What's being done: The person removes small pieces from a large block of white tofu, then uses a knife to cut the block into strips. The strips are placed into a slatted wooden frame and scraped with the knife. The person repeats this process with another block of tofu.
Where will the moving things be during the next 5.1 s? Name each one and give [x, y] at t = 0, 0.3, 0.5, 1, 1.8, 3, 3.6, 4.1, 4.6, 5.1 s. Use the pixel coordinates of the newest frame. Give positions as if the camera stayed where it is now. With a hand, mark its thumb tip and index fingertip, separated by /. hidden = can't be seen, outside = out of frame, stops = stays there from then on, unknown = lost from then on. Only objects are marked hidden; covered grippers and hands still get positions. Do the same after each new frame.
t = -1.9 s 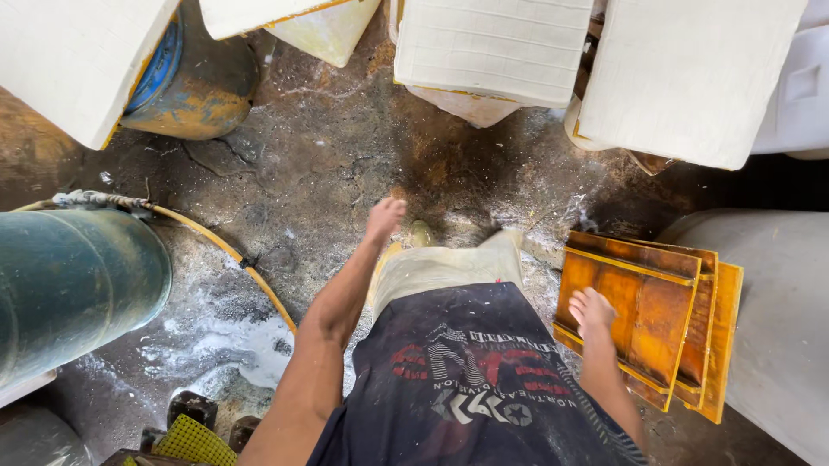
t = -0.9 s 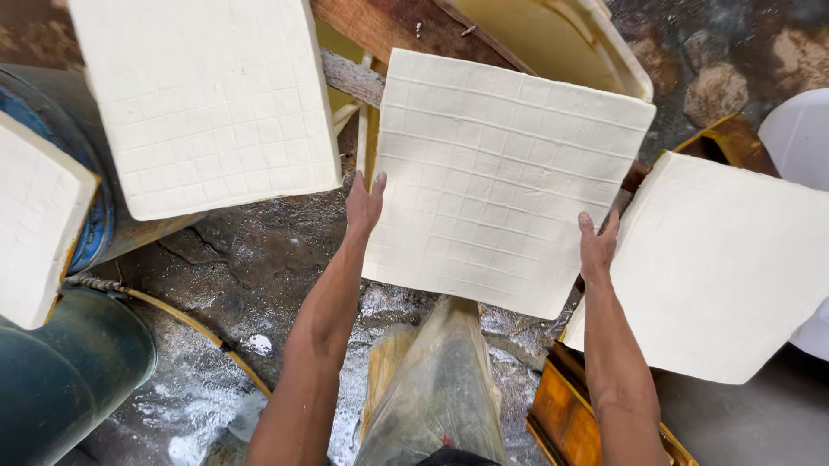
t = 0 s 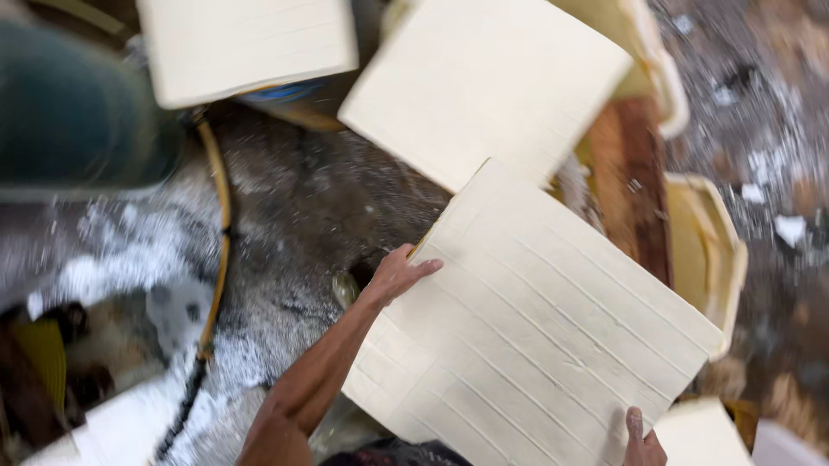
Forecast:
white tofu slab on a board: [525, 330] [476, 240] [395, 178] [212, 63] outside outside outside outside outside outside
left hand: [440, 266]/[421, 261] [300, 213]/[300, 212] [202, 173]/[207, 175] outside/[29, 92] outside outside outside outside outside outside
right hand: [629, 394]/[638, 404] [555, 277]/[578, 270] [463, 203]/[491, 206] [260, 7]/[295, 25] outside outside outside outside outside outside

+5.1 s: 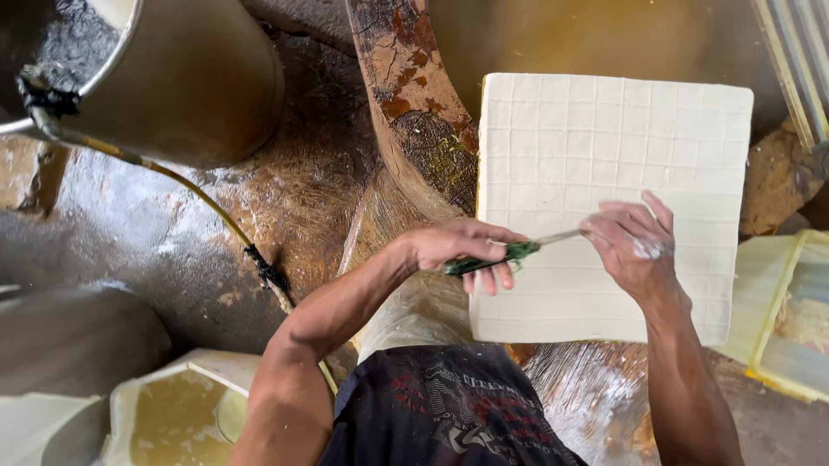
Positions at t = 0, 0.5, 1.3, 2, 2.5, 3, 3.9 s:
green-handled knife: [525, 247] [556, 203] [476, 178] [464, 325] [486, 394] outside [567, 366]
left hand: [505, 239]/[527, 237] [472, 216]/[468, 165] [486, 103]/[488, 103] [474, 251]/[475, 253] [479, 294]/[484, 310] outside [467, 328]/[463, 321]
right hand: [589, 230]/[589, 224] [516, 215]/[498, 216] [463, 205]/[466, 212] [451, 346]/[453, 350] [481, 429]/[489, 413] outside [597, 369]/[587, 350]

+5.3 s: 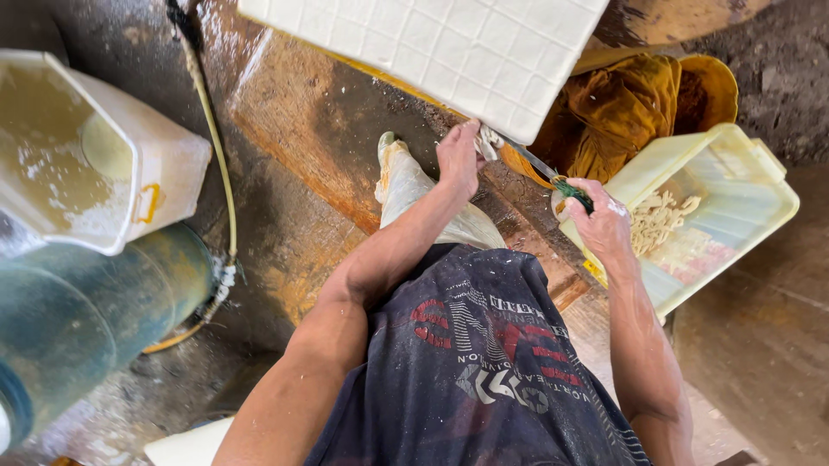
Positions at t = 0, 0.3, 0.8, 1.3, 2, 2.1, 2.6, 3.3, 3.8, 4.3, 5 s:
green-handled knife: [540, 168] [635, 258] [664, 59] outside [558, 85] [542, 115] [537, 170] outside outside outside outside
left hand: [475, 118]/[481, 124] [592, 191]/[600, 190] outside outside [569, 32]/[563, 20] [552, 63]/[546, 51] [558, 138]/[555, 133] outside outside outside outside
right hand: [569, 202]/[574, 183] [639, 286]/[651, 273] [635, 116]/[642, 104] outside [544, 124]/[560, 116] [528, 153]/[541, 145] [521, 205]/[540, 201] [651, 38]/[669, 23] outside outside outside

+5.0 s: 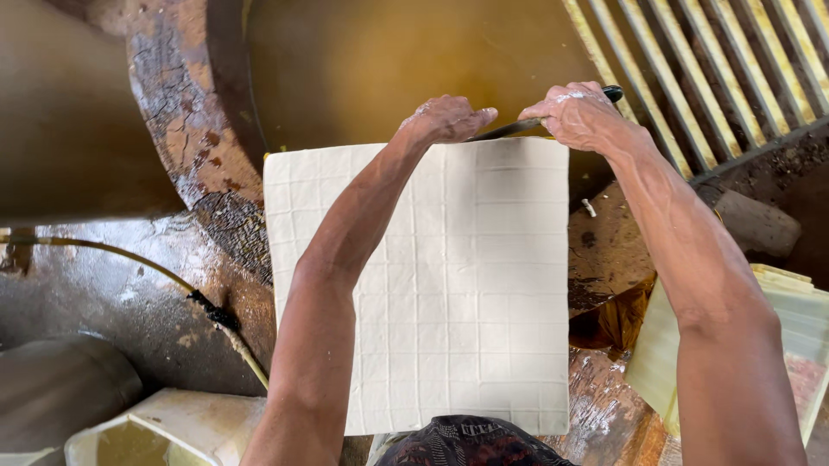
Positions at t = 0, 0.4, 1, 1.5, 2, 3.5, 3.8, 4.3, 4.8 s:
green-handled knife: [525, 124] [619, 131] [806, 410] [705, 443] outside [568, 327] [590, 320] [579, 195] [585, 300]
slatted cutting frame: [712, 65] [712, 65] [712, 65] outside [781, 18] [410, 288] [417, 263] [422, 266] [418, 270]
left hand: [494, 110]/[462, 133] [583, 117]/[552, 134] [777, 184]/[788, 139] [641, 108]/[613, 98] [630, 90]/[628, 63] [277, 269]/[288, 275] [284, 272]/[290, 270] [290, 288]/[279, 266] [300, 296]/[289, 266]
right hand: [549, 119]/[521, 119] [636, 143]/[616, 133] [789, 431]/[789, 432] [716, 452]/[713, 427] outside [567, 338]/[579, 332] [587, 331]/[597, 329] [562, 173]/[565, 166] [571, 275]/[572, 287]

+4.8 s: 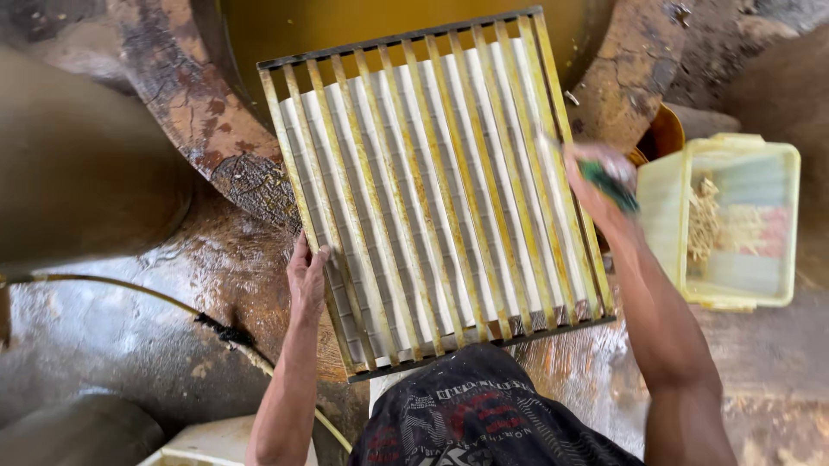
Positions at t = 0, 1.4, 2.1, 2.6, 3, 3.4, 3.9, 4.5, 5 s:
green-handled knife: [589, 172] [604, 203] [607, 327] [512, 151] [579, 267] [481, 110] [531, 208] [531, 347] [436, 115]
left hand: [328, 249]/[309, 227] [336, 251]/[314, 225] [338, 253]/[314, 229] [338, 249]/[312, 226] [341, 248]/[316, 224] stops
right hand: [572, 154]/[576, 165] [560, 185]/[565, 192] [579, 305]/[587, 304] [501, 147]/[509, 152] [535, 247]/[542, 253] [458, 99]/[464, 106] [494, 189]/[503, 187] [528, 284]/[533, 293] [408, 102]/[423, 113]

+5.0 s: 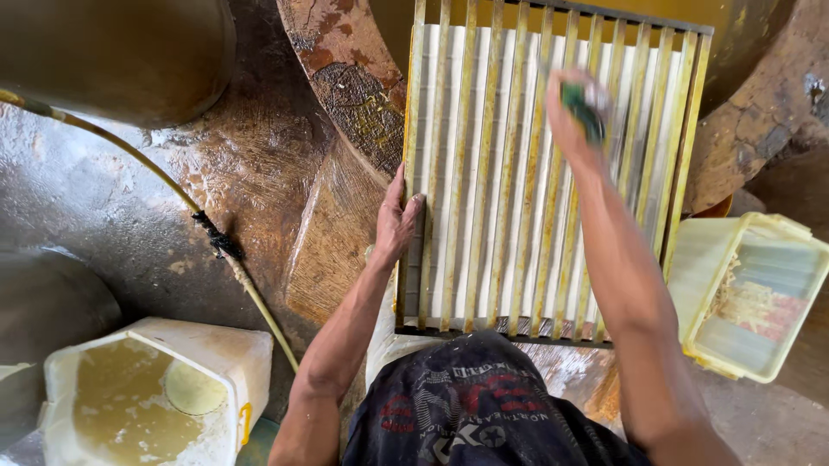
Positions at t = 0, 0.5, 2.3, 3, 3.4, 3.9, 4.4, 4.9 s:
green-handled knife: [573, 100] [592, 204] [489, 66] [464, 41] [445, 346] [546, 367] [619, 348] [695, 206]
slatted cutting frame: [541, 175] [544, 173] [542, 171] [545, 168] [545, 173] [534, 195] [583, 143] [530, 173]
left hand: [418, 197]/[401, 162] [420, 198]/[405, 162] [424, 258]/[405, 225] [420, 287]/[411, 250] [415, 284]/[408, 253] outside outside [347, 232]/[346, 228]
right hand: [551, 76]/[557, 93] [560, 169]/[557, 202] [460, 35]/[457, 43] [434, 12]/[428, 17] [424, 333]/[424, 331] [541, 344]/[529, 343] [599, 330]/[583, 327] [683, 202]/[690, 206]

